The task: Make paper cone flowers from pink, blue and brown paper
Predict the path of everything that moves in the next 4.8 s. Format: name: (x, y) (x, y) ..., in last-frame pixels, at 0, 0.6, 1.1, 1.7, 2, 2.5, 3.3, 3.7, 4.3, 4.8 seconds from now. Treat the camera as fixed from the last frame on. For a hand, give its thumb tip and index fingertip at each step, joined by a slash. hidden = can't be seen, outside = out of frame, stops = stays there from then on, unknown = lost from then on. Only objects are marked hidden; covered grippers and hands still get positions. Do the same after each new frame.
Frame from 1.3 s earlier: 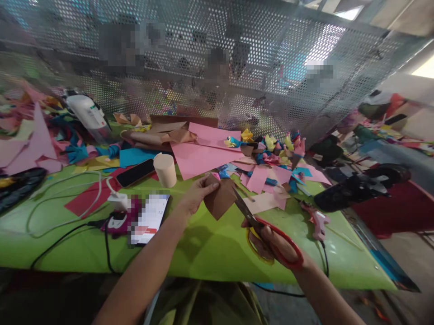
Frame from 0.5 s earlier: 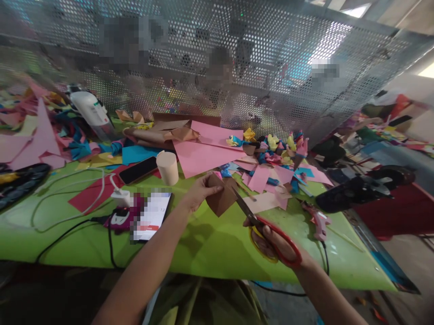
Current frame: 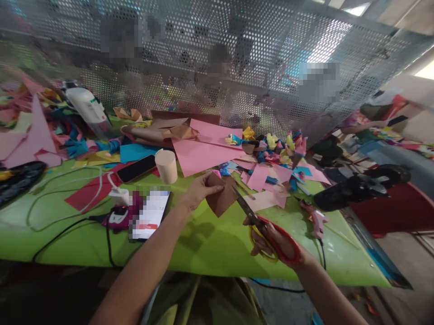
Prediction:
red and yellow scissors: (261, 229) (260, 229) (259, 231) (256, 229) (255, 228) (253, 227) (249, 226) (249, 224) (248, 225) (246, 224)
larger brown paper piece: (222, 198) (223, 198) (225, 203) (226, 203) (225, 203) (226, 204) (228, 208) (227, 210) stops
brown paper petal: (215, 183) (216, 184) (217, 188) (218, 188) (217, 188) (218, 190) (217, 193) stops
left hand: (226, 189)/(221, 181) (226, 191)/(221, 182) (228, 194)/(223, 186) (229, 196)/(225, 187) (229, 196)/(224, 188) (230, 198)/(226, 190) (232, 202)/(230, 193) (233, 205)/(231, 196) (234, 206)/(232, 197) (235, 209)/(233, 200)
right hand: (264, 222)/(243, 226) (262, 223)/(244, 228) (263, 221)/(244, 228) (260, 220)/(242, 227) (259, 219)/(241, 225) (256, 219)/(240, 225) (252, 217)/(239, 224) (253, 216)/(246, 224) (251, 218)/(249, 225) (250, 218)/(244, 220)

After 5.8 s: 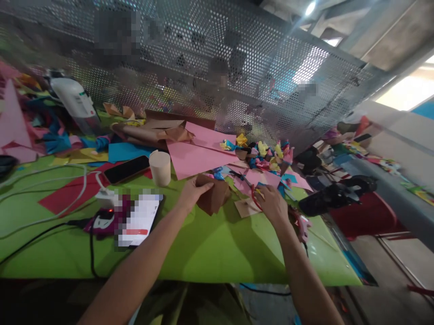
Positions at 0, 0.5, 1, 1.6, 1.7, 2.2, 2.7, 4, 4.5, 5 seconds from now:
red and yellow scissors: (254, 190) (274, 191) (274, 191) (274, 191) (274, 191) (274, 191) (259, 192) (245, 203) (251, 201) (251, 200)
larger brown paper piece: (214, 197) (225, 186) (236, 183) (223, 186) (223, 187) (222, 189) (218, 187) (208, 181) stops
brown paper petal: (204, 182) (200, 182) (205, 185) (194, 186) (194, 186) (194, 186) (194, 186) hidden hidden hidden
left hand: (216, 184)/(212, 182) (209, 182)/(207, 182) (212, 181)/(212, 177) (223, 187)/(221, 188) (223, 189)/(222, 190) (225, 192)/(221, 189) (221, 187)/(216, 186) (210, 179)/(207, 181) unknown
right hand: (255, 191)/(252, 188) (234, 186)/(237, 188) (247, 187)/(247, 184) (244, 186)/(243, 184) (238, 189)/(239, 187) (235, 190)/(235, 194) (261, 189)/(259, 189) (236, 206)/(237, 193) stops

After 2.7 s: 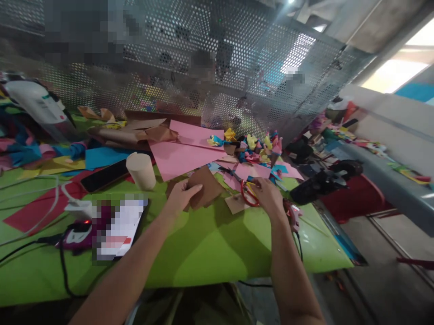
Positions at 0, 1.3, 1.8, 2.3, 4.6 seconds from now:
red and yellow scissors: (245, 188) (227, 202) (232, 200) stops
larger brown paper piece: (204, 186) (193, 181) stops
left hand: (206, 186)/(202, 185) (194, 179)/(192, 182) unknown
right hand: (251, 184)/(249, 184) (225, 204)/(225, 191) stops

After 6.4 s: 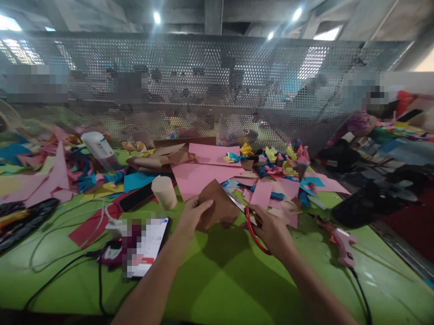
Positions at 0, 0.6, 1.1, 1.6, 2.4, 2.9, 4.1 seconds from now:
red and yellow scissors: (250, 218) (251, 218) (250, 218) (250, 217) (253, 215) (287, 210) (291, 218)
larger brown paper piece: (215, 202) (216, 203) (218, 206) (218, 205) (218, 205) (219, 203) (238, 251)
left hand: (215, 201)/(212, 201) (217, 202)/(213, 200) (219, 203)/(216, 201) (219, 203)/(216, 200) (221, 205)/(218, 201) (221, 207)/(218, 201) (225, 252)/(226, 239)
right hand: (246, 220)/(244, 211) (245, 224)/(243, 209) (246, 221)/(243, 211) (246, 220)/(244, 210) (246, 217)/(246, 210) (285, 212)/(278, 200) (249, 220)/(248, 226)

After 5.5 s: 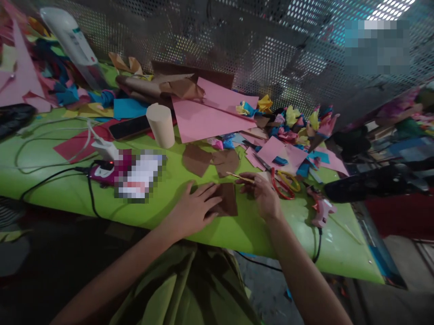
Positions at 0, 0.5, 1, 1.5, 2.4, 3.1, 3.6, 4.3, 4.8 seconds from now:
larger brown paper piece: (224, 200) (224, 200) (224, 200) (219, 211) stops
yellow pencil: (243, 179) (255, 186) (259, 184) (261, 185) (262, 186) (261, 186) (260, 188) (259, 196) (257, 196)
left hand: (217, 212)/(222, 199) (224, 214)/(227, 197) (220, 226)/(227, 207) (220, 197)/(221, 188) (218, 193)/(222, 186) (216, 190)/(211, 190) (191, 204)/(201, 196) (214, 234)/(221, 217) (214, 234)/(221, 217)
right hand: (253, 177)/(243, 177) (248, 181)/(245, 183) (247, 178)/(247, 180) (248, 179)/(246, 181) (248, 178)/(245, 182) (248, 178)/(245, 182) (246, 185)/(247, 187) (242, 192)/(246, 194) (240, 192)/(245, 195)

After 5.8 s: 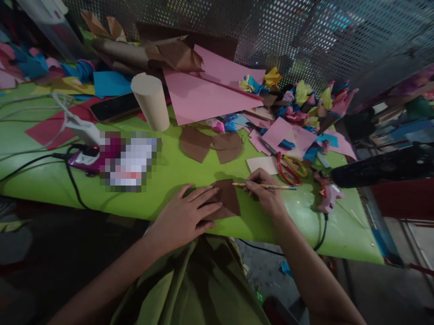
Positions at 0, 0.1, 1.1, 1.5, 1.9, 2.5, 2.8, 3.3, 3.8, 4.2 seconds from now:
yellow pencil: (264, 186) (264, 186) (267, 193) (267, 196) (265, 199) (265, 185) (262, 184) (261, 185) (264, 191) (264, 197)
right hand: (245, 182)/(249, 185) (245, 183)/(250, 186) (248, 194)/(253, 199) (248, 201)/(254, 204) (247, 204)/(254, 207) (245, 182)/(246, 182) (242, 180)/(247, 183) (241, 181)/(245, 184) (245, 191)/(250, 195) (245, 203)/(250, 206)

